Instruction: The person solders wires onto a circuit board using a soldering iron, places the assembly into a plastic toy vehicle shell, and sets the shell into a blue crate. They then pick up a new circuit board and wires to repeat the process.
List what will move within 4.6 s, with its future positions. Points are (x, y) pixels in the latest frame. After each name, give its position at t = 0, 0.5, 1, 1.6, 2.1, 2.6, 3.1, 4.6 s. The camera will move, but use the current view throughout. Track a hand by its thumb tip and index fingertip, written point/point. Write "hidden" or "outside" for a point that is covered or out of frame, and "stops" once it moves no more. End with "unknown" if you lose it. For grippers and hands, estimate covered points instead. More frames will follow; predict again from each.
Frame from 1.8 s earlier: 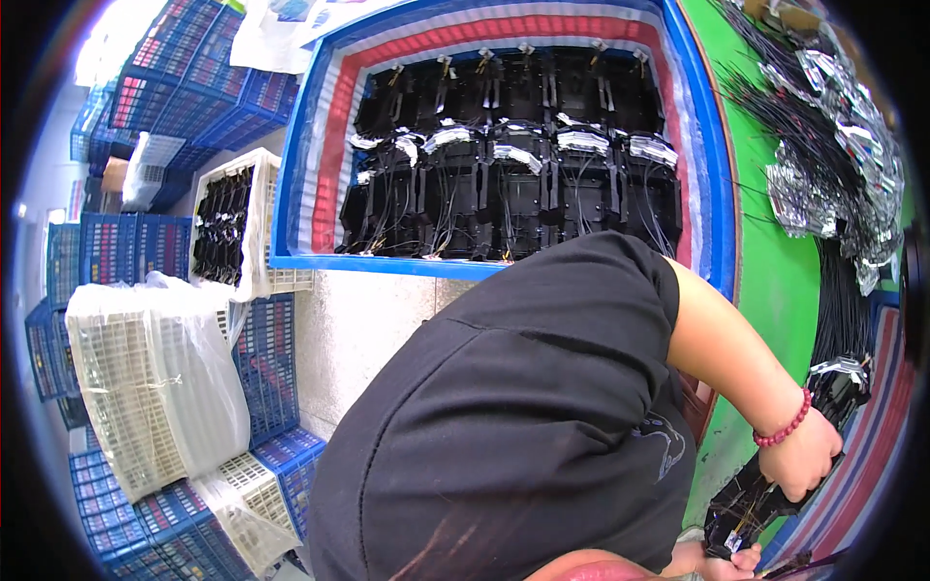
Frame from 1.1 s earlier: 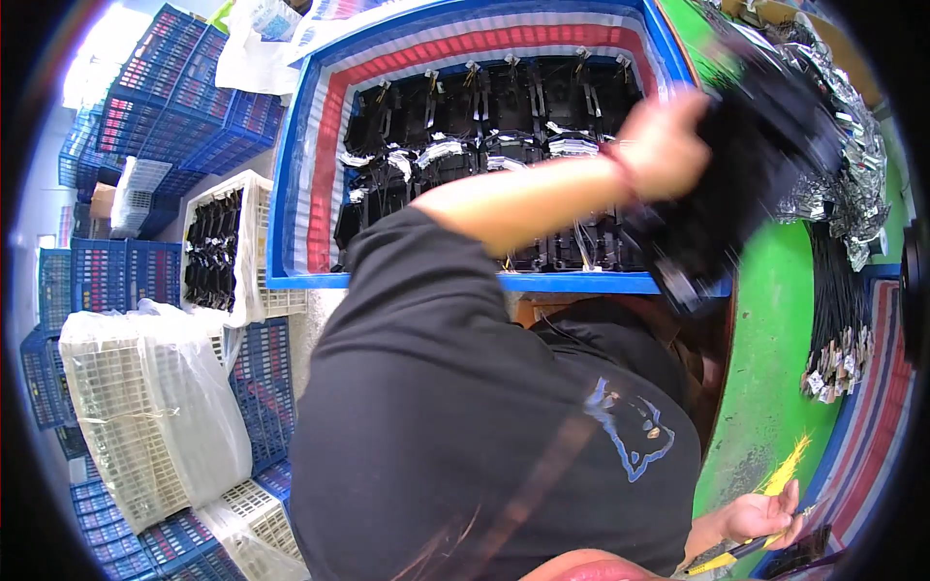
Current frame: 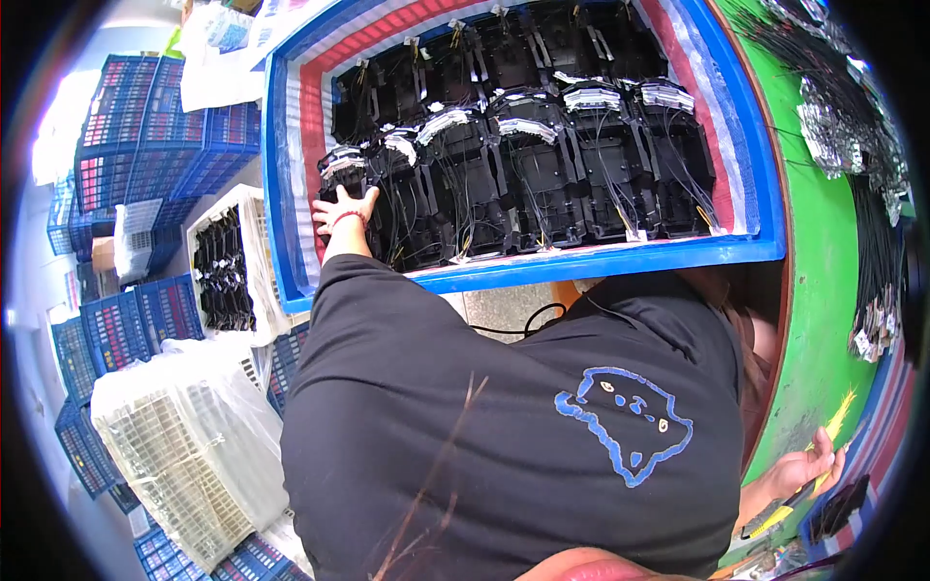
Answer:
black plastic toy vehicle shell: (356, 208) (377, 187) hidden hidden hidden hidden hidden hidden
yellow and black soldering iron: (792, 500) (795, 490) (788, 476) (801, 481) (785, 464) (721, 557) (721, 547) (769, 484)
small white circuit board with black cable: hidden hidden hidden (809, 442) (802, 421) stops
left hand: (375, 191)/(337, 186) (367, 145)/(334, 145) (860, 323)/(863, 340) (814, 417)/(823, 422) (830, 351)/(839, 359) (802, 441)/(807, 438) (791, 409)/(796, 418) (794, 405)/(799, 408)
right hand: (830, 458)/(840, 448) (813, 467)/(820, 459) (800, 450)/(804, 447) (810, 445)/(818, 454) (798, 440)/(807, 446) (727, 558)/(736, 543) (727, 540)/(732, 539) (776, 467)/(773, 466)

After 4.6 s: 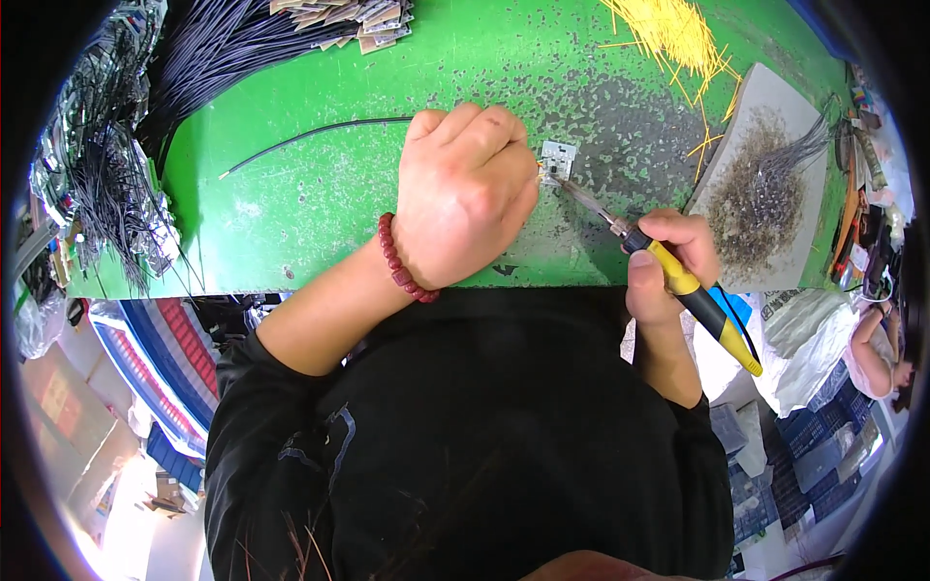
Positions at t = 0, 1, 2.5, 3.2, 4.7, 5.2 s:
yellow and black soldering iron: (668, 267) (740, 276) (674, 268) (666, 241) (720, 261) hidden
short yellow wire: (541, 179) (506, 183) stops
short yellow wire: hidden hidden (539, 175) hidden (507, 188) (507, 188)
left hand: (520, 174)/(519, 177) (659, 32)/(659, 22) (517, 175)/(518, 176) (518, 184)/(518, 179) unknown
right hand: (630, 256)/(647, 226) (727, 257)/(737, 239) (638, 259)/(656, 230) (624, 215)/(647, 161) (699, 214)/(722, 182) unknown

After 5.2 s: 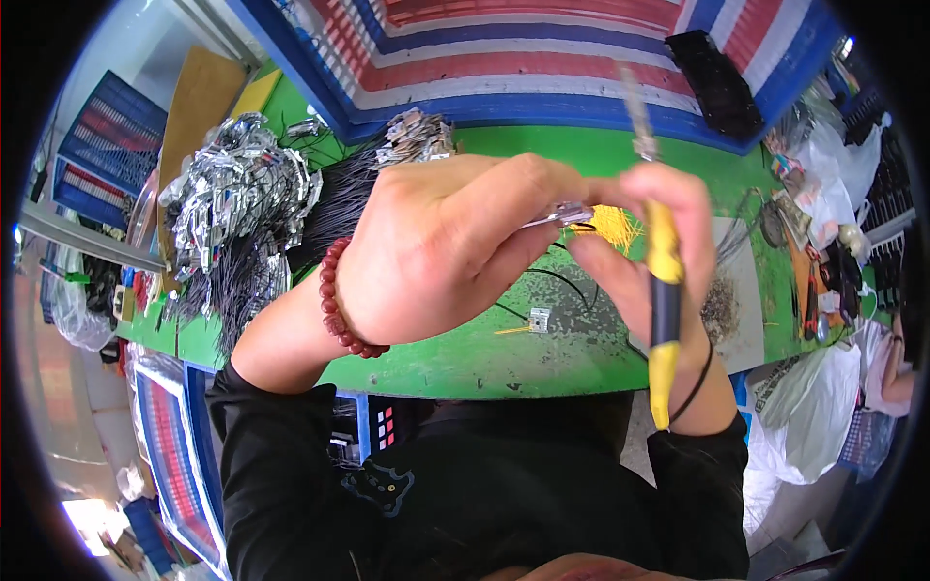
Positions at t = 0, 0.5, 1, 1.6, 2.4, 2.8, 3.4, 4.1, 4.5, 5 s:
yellow and black soldering iron: (663, 254) (601, 269) (594, 334) (595, 338) (605, 339) (607, 343) (606, 343) (609, 342) (733, 370) (747, 353)
chrome light piece with black wires: (555, 216) (538, 231) (400, 294) (371, 290) stops
left hand: (538, 214)/(565, 179) (552, 197)/(558, 170) (391, 272)/(389, 249) (542, 332)/(544, 321) (542, 325)/(548, 318) (546, 326)/(541, 324) (546, 327)/(542, 324) (542, 328)/(542, 324) (539, 329)/(545, 322) (537, 323)/(537, 319)
right hand: (578, 245)/(628, 188) (559, 278)/(552, 264) (583, 319)/(569, 307) (565, 329)/(570, 307) (567, 331)/(584, 304) (570, 333)/(589, 307) (571, 328)/(583, 307) (578, 327)/(585, 305) (731, 351)/(727, 332) (732, 329)/(738, 327)

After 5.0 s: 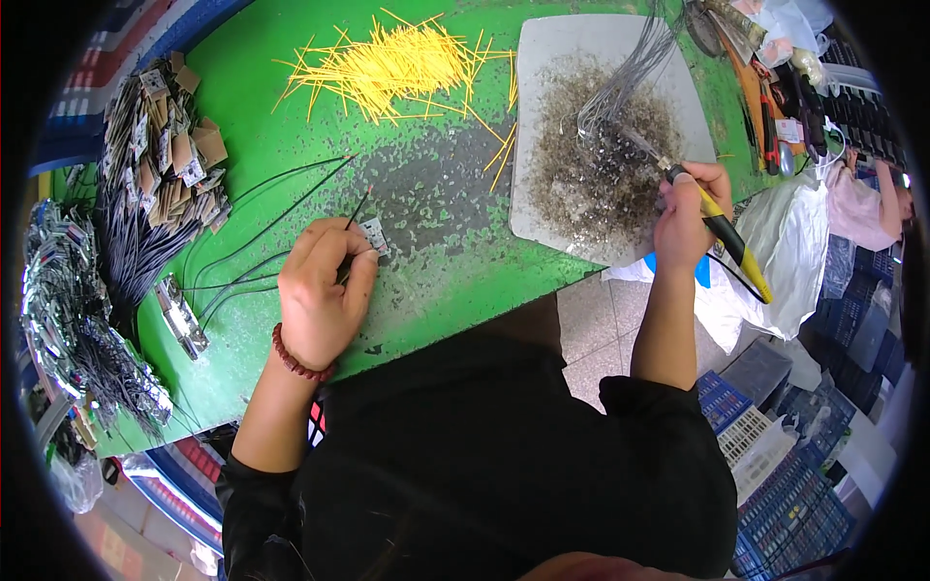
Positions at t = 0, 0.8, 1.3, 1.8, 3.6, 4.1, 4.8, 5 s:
yellow and black soldering iron: (703, 206) (537, 269) (516, 275) (524, 274) (468, 233) (478, 240) (503, 255) (513, 264)
left hand: (364, 253)/(358, 251) (367, 246)/(360, 247) (368, 244)/(362, 244) (366, 245)/(363, 244) (365, 240)/(355, 231) (370, 260)/(362, 260) (370, 244)/(363, 244) (377, 238)/(369, 241)
right hand: (674, 172)/(682, 168) (501, 277)/(510, 245) (473, 275)/(490, 248) (485, 270)/(501, 245) (398, 213)/(403, 165) (411, 234)/(420, 189) (457, 230)/(454, 181) (518, 281)/(476, 204)

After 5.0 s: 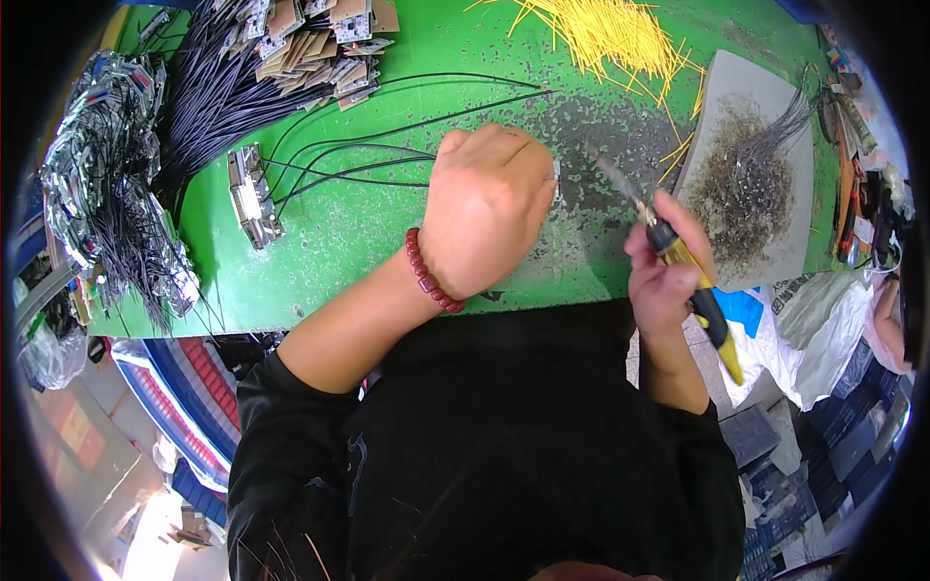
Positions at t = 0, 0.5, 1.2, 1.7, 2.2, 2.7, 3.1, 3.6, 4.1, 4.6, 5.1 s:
yellow and black soldering iron: (679, 259) (670, 267) (678, 269) (670, 268) (678, 266) (686, 268) (688, 270) (653, 220) (668, 235) (616, 219) (588, 211)
short yellow wire: hidden hidden hidden hidden hidden (502, 214) (502, 214) hidden hidden hidden (506, 136)
short yellow wire: hidden hidden hidden hidden hidden (499, 208) (499, 208) hidden hidden hidden (510, 135)
left hand: (540, 182)/(537, 181) (538, 180)/(537, 177) (542, 173)/(538, 176) (540, 180)/(539, 178) (542, 170)/(533, 172) (502, 73)/(500, 61) (526, 97)/(511, 78) (517, 185)/(517, 176) (540, 192)/(530, 186) (529, 202)/(521, 194) (538, 202)/(534, 198)
right hand: (688, 276)/(652, 190) (631, 248)/(653, 231) (644, 250)/(665, 236) (625, 242)/(649, 229) (652, 252)/(676, 230) (663, 264)/(688, 225) (668, 265)/(682, 214) (575, 188)/(605, 143) (588, 202)/(632, 172) (584, 195)/(565, 170) (549, 204)/(552, 159)

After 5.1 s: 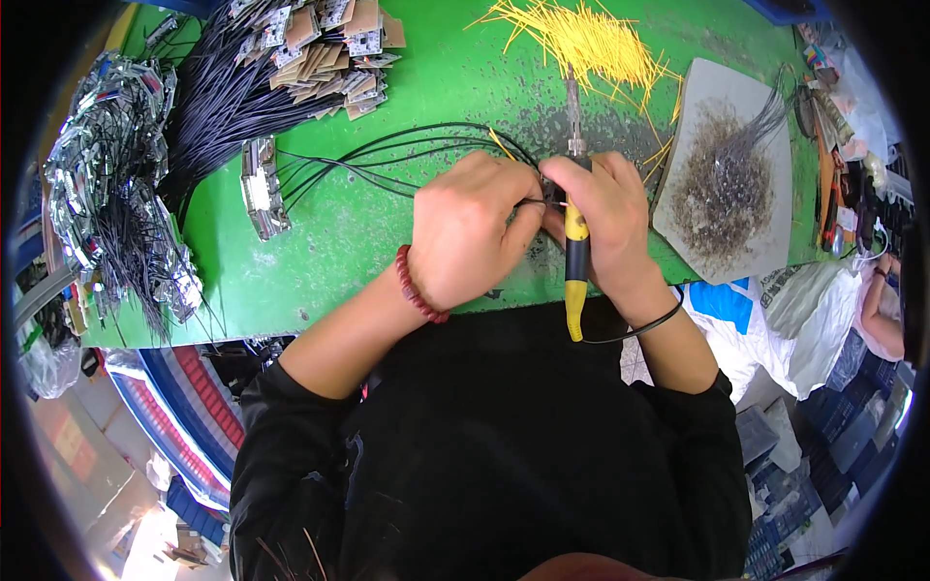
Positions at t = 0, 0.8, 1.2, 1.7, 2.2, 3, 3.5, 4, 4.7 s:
yellow and black soldering iron: (577, 211) (770, 259) (769, 253) (679, 285) (658, 276) (662, 275) (657, 273) (654, 269) (627, 239)
left hand: (532, 205)/(528, 200) (517, 202)/(517, 195) (512, 199)/(516, 195) (525, 200)/(522, 196) (525, 201)/(524, 196) (523, 200)/(523, 190) (524, 194)/(514, 185) stops
right hand: (541, 207)/(544, 164) (758, 224)/(764, 220) (759, 219)/(763, 218) (651, 265)/(662, 251) (618, 255)/(632, 242) (628, 253)/(641, 240) (620, 252)/(635, 241) (612, 250)/(625, 236) (581, 213)/(591, 180)

